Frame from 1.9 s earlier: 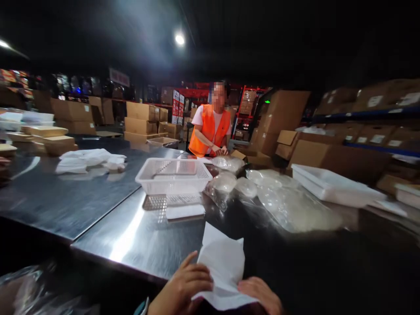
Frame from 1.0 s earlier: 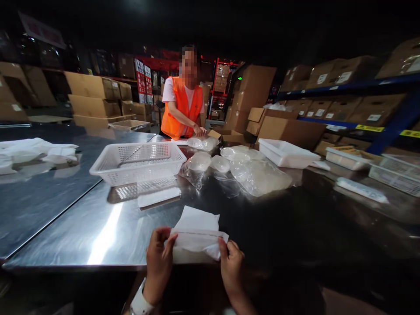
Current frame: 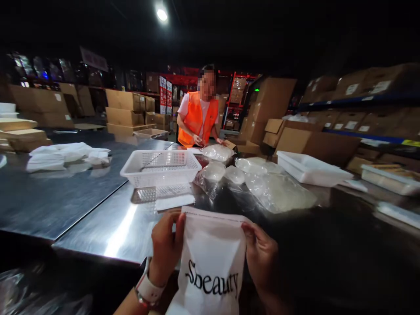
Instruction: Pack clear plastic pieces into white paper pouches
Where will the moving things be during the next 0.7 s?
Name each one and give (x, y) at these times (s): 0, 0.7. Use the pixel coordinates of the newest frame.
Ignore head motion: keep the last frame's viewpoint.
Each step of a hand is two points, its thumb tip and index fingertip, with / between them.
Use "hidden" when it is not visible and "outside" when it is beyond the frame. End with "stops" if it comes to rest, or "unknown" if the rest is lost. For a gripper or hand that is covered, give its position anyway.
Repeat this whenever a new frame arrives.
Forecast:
white paper pouch: (210, 264) (209, 240)
left hand: (182, 216)/(186, 220) (187, 242)/(187, 254)
right hand: (245, 225)/(237, 228) (233, 245)/(231, 260)

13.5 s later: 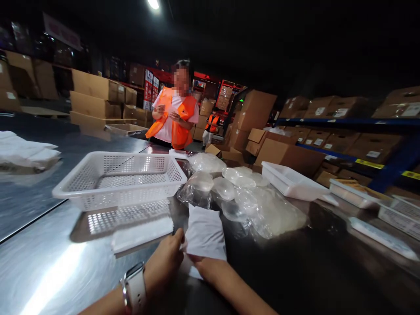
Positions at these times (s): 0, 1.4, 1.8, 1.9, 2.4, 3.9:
white paper pouch: (205, 236) (212, 234) (208, 233) (211, 241) (212, 249) (194, 305)
thin white adhesive backing strip: hidden hidden (244, 259) (293, 293) hidden hidden
left hand: (174, 252)/(185, 246) (194, 245)/(187, 230) (191, 253)/(186, 226) (189, 254)/(189, 229) (175, 252)/(198, 240) outside

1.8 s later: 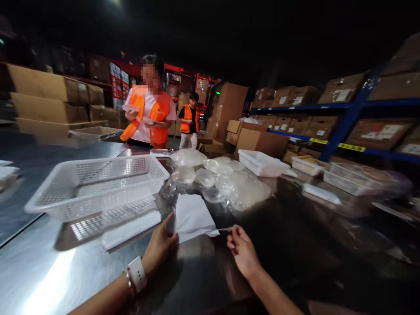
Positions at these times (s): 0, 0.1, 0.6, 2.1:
white paper pouch: (194, 218) (196, 223) (198, 229) (183, 269)
thin white adhesive backing strip: (223, 230) (257, 244) hidden hidden
left hand: (180, 236)/(174, 216) (178, 238)/(177, 218) (165, 239)/(185, 225) (158, 311)/(171, 299)
right hand: (233, 232)/(234, 236) (267, 246)/(263, 246) unknown

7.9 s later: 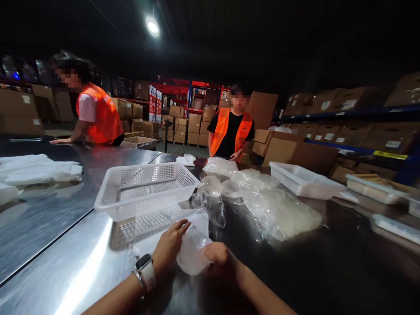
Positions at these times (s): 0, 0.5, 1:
right hand: (202, 267)/(202, 270) (204, 257)/(200, 258) (207, 252)/(206, 251)

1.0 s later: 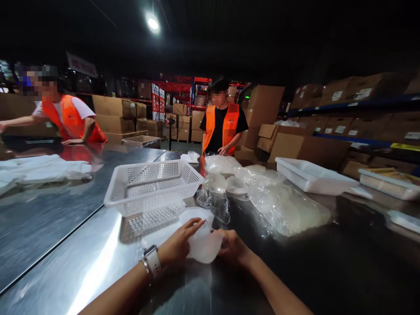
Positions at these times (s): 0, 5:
right hand: (212, 246)/(212, 246) (195, 289)/(188, 286)

